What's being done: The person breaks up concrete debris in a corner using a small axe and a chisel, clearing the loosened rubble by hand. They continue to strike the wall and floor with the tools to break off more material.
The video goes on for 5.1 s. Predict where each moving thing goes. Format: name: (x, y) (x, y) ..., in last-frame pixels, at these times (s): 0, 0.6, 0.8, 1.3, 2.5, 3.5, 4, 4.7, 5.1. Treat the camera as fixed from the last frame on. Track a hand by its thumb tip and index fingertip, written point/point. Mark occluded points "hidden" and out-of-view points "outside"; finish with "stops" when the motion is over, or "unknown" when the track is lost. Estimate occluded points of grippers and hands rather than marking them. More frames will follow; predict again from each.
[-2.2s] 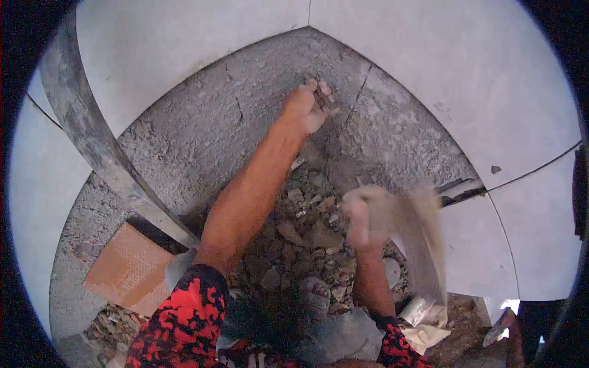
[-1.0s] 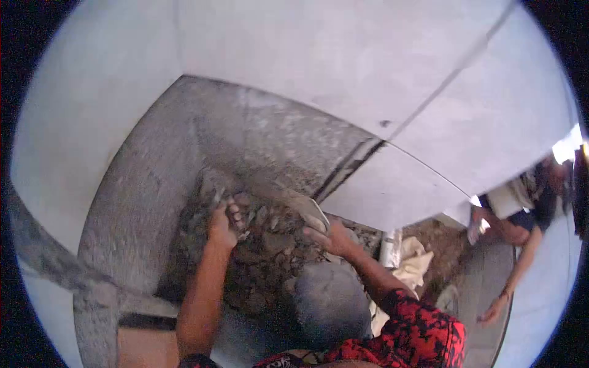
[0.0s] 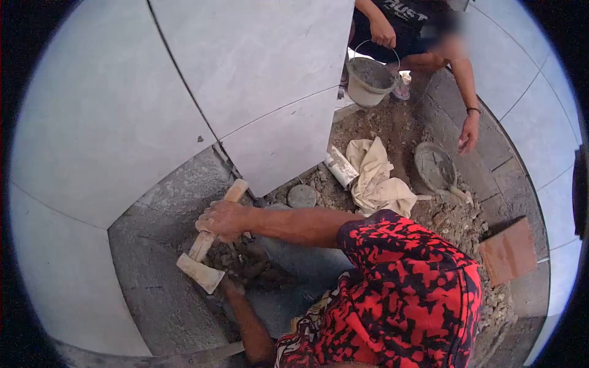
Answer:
small axe with wooden handle: (202, 245) (215, 228) (211, 229) (224, 207) (214, 237) (199, 258) (178, 245) (202, 245) (197, 256)
left hand: (223, 272)/(226, 266) (207, 268)/(210, 258) (198, 266)/(199, 259) (187, 258)/(184, 253) (149, 239)/(147, 231) (148, 242)/(148, 236) (144, 236)/(144, 233) (145, 245)/(147, 240) (143, 249)/(144, 243)
right hand: (218, 237)/(203, 227) (226, 229)/(216, 215) (224, 228)/(214, 216) (222, 217)/(212, 201) (227, 250)/(229, 240) (210, 267)/(208, 254) (184, 250)/(183, 240) (204, 265)/(205, 246) (200, 273)/(200, 257)

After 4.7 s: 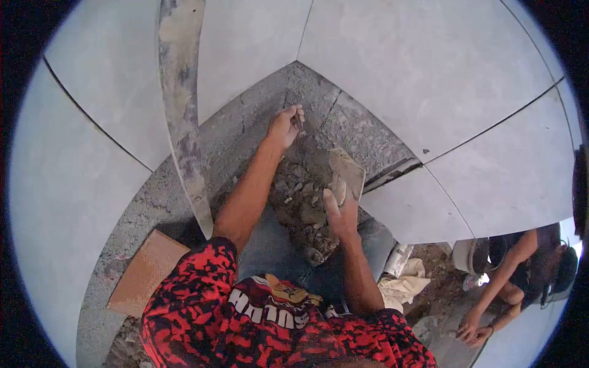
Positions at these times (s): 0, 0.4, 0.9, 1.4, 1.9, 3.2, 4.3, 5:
small axe with wooden handle: (342, 184) (328, 181) (300, 151) (300, 158) (306, 177) (306, 159) (328, 177) (315, 205)
thin metal chisel: (297, 120) (293, 113) (287, 106) (286, 107) (286, 108) (286, 105) (292, 109) (289, 101)
left hand: (294, 108)/(301, 109) (289, 106)/(296, 106) (284, 105)/(294, 103) (283, 102)/(293, 100) (283, 101)/(294, 101) (283, 100)/(291, 100) (290, 104)/(297, 103) (285, 92)/(293, 91)
right hand: (327, 193)/(336, 184) (315, 191)/(323, 182) (304, 177)/(311, 160) (300, 172)/(308, 160) (305, 172)/(311, 162) (306, 161)/(313, 151) (321, 193)/(330, 187) (301, 173)/(308, 157)

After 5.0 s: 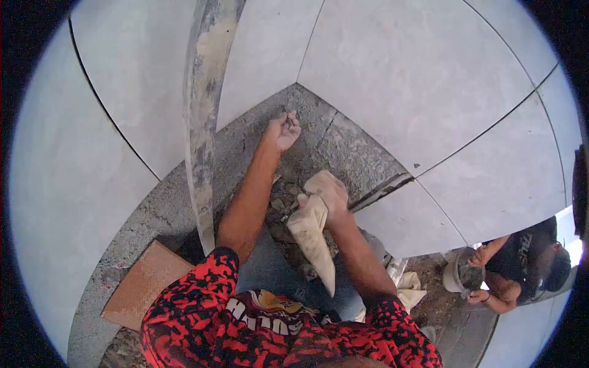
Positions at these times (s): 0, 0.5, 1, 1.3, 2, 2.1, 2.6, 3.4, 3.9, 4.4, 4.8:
small axe with wooden handle: (315, 216) (303, 153) (314, 205) (316, 183) (351, 203) (352, 201) (348, 201) (338, 201) (336, 197) (365, 218) (367, 214)
thin metal chisel: (289, 121) (287, 119) (289, 121) (292, 119) (280, 164) (285, 152) (296, 129) (297, 130) (298, 132) (297, 121) (296, 120)
left hand: (285, 112)/(292, 111) (285, 117)/(293, 116) (285, 113)/(292, 113) (287, 113)/(294, 114) (278, 154)/(283, 157) (288, 148)/(293, 150) (294, 123)/(304, 124) (293, 122)/(302, 122) (293, 122)/(303, 122) (292, 111)/(301, 110) (292, 110)/(300, 109)
right hand: (302, 187)/(309, 172) (310, 174)/(318, 166) (308, 180)/(315, 170) (312, 175)/(319, 161) (335, 209)/(342, 202) (333, 210)/(341, 208) (333, 212)/(338, 206) (323, 211)/(330, 207) (321, 208)/(327, 201) (322, 189)/(329, 181) (319, 184)/(327, 182)

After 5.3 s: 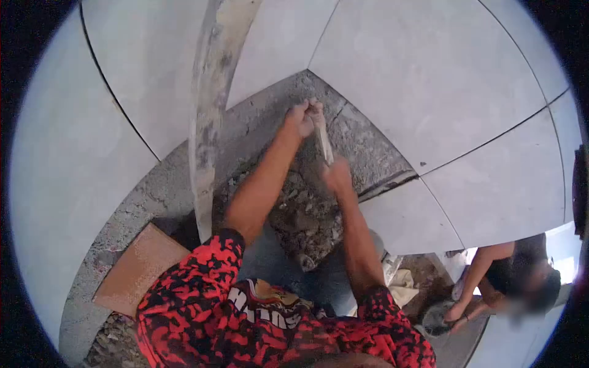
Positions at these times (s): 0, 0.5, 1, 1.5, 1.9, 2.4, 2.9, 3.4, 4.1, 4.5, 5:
small axe with wooden handle: (325, 145) (357, 181) (332, 146) (362, 169) (370, 189) (360, 191) (349, 187) (327, 184) (326, 156) (355, 162) (359, 181)
thin metal chisel: (307, 109) (306, 107) (310, 110) (315, 114) (312, 116) (309, 118) (304, 121) (306, 120) (307, 116) (303, 117) (302, 139)
left hand: (302, 103)/(311, 103) (301, 98)/(308, 98) (305, 99)/(312, 101) (311, 102)/(315, 106) (309, 92)/(312, 94) (308, 121)/(309, 121) (304, 111)/(306, 115) (302, 108)/(307, 110) (305, 104)/(308, 106) (304, 110)/(307, 114) (302, 135)/(303, 135)
right hand: (317, 158)/(327, 156) (327, 165)/(331, 161) (325, 162)/(332, 156) (337, 176)/(343, 178) (348, 194)/(351, 198) (341, 198)/(344, 198) (331, 197)/(337, 191) (317, 179)/(325, 171) (322, 173)/(326, 164) (335, 174)/(341, 172) (341, 190)/(347, 193)

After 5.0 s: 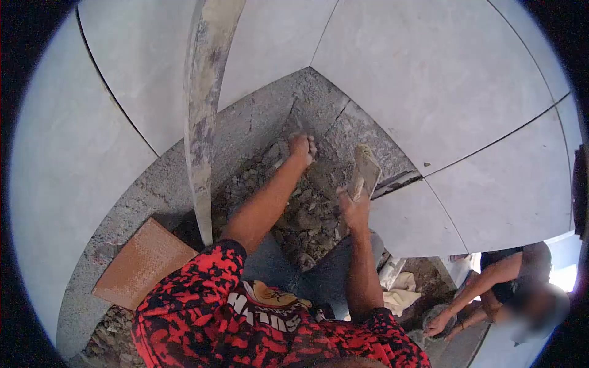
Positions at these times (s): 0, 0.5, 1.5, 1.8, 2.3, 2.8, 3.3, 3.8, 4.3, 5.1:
small axe with wooden handle: (360, 181) (353, 184) (384, 168) (396, 171) (346, 131) (383, 190) (370, 188) (345, 188) (339, 186) (350, 180)
thin metal chisel: (305, 138) (311, 117) (318, 96) (317, 96) (315, 97) (301, 109) (291, 123) (293, 117) (295, 149) (309, 104)
left hand: (305, 134)/(306, 133) (309, 110)/(310, 110) (308, 91)/(314, 87) (307, 90)/(311, 87) (308, 93)/(312, 91) (300, 112)/(304, 116) (291, 128)/(295, 128) (296, 111)/(298, 112) (292, 144)/(294, 149) (308, 92)/(313, 96)
right hand: (341, 190)/(347, 193) (336, 192)/(342, 192) (348, 151)/(348, 141) (348, 142)/(350, 140) (332, 148)/(341, 149) (361, 199)/(362, 203) (349, 202)/(350, 203) (331, 205)/(336, 203) (324, 203)/(332, 201) (333, 190)/(340, 184)

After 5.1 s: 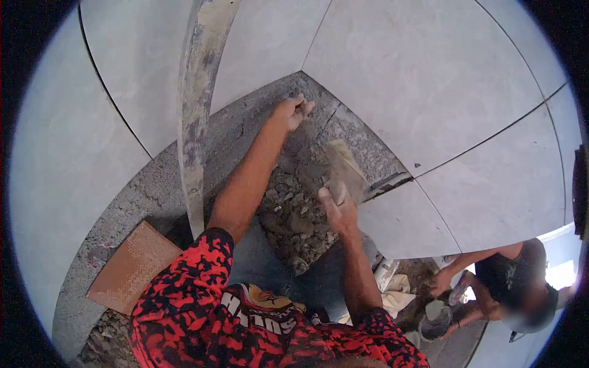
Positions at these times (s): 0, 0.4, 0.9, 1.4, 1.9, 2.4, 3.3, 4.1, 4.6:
small axe with wooden handle: (341, 181) (316, 141) (323, 143) (346, 189) (339, 187) (329, 182) (330, 187) (320, 185) (296, 141)
thin metal chisel: (301, 108) (303, 102) (305, 101) (299, 107) (299, 110) (299, 105) (289, 121) (288, 104) (289, 101)
left hand: (300, 96)/(305, 99) (302, 91)/(309, 96) (306, 91)/(311, 95) (304, 97)/(302, 102) (305, 99)/(300, 106) (304, 101)/(306, 104) (286, 111)/(296, 113) (286, 96)/(295, 96) (290, 96)/(297, 94)
right hand: (324, 191)/(331, 186) (312, 161)/(321, 155) (316, 152)/(323, 152) (330, 197)/(337, 194) (325, 202)/(329, 203) (319, 201)/(325, 199) (316, 200)/(322, 202) (309, 200)/(319, 195) (308, 164)/(315, 155)

